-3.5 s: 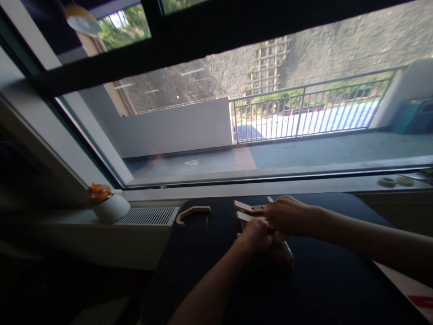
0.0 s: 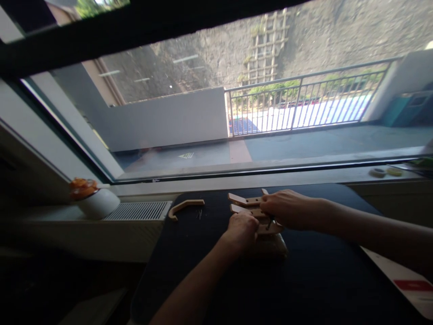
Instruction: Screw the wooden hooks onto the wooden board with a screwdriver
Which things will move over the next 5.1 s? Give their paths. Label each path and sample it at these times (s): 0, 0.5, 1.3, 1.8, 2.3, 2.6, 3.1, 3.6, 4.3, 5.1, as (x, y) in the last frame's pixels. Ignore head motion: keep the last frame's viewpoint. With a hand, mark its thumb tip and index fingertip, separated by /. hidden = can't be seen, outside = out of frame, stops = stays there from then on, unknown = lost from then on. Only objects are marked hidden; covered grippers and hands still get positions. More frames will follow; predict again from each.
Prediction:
black-handled screwdriver: (271, 218) (269, 221) (273, 219) (282, 213) (306, 215) (303, 213) (278, 216) (272, 219) stops
left hand: (256, 233)/(256, 232) (256, 234)/(257, 234) (269, 230)/(270, 231) (267, 224)/(269, 224) (267, 226)/(268, 226) (269, 229)/(271, 230) (269, 229)/(271, 230) (267, 228)/(270, 232) (267, 228)/(269, 230) (262, 225)/(263, 228)
right hand: (275, 218)/(268, 218) (271, 219)/(266, 224) (277, 218)/(260, 215) (291, 212)/(285, 215) (310, 218)/(305, 217) (308, 216)/(302, 216) (286, 217)/(283, 221) (278, 217)/(270, 219) (273, 216)/(264, 213) (273, 216)/(270, 215)

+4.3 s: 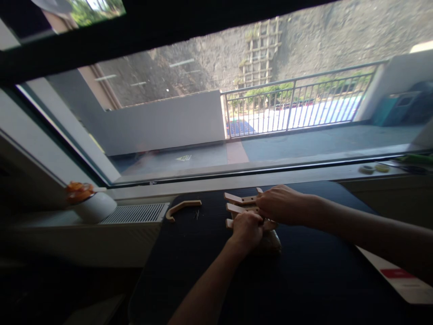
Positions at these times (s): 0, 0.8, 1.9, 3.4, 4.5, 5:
right hand: (266, 212)/(258, 210) (266, 212)/(264, 212) (266, 215)/(256, 209) (264, 210)/(267, 209) stops

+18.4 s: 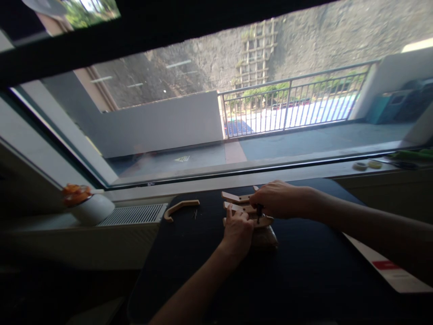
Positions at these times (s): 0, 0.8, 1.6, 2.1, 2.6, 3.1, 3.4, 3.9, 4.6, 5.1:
right hand: (266, 211)/(259, 211) (265, 208)/(262, 210) (261, 209)/(262, 211) (262, 211)/(259, 211) (259, 209)/(261, 208) (257, 208)/(263, 210) (265, 208)/(261, 211) (261, 208)/(257, 207) (263, 212)/(260, 212) (258, 208)/(262, 209)

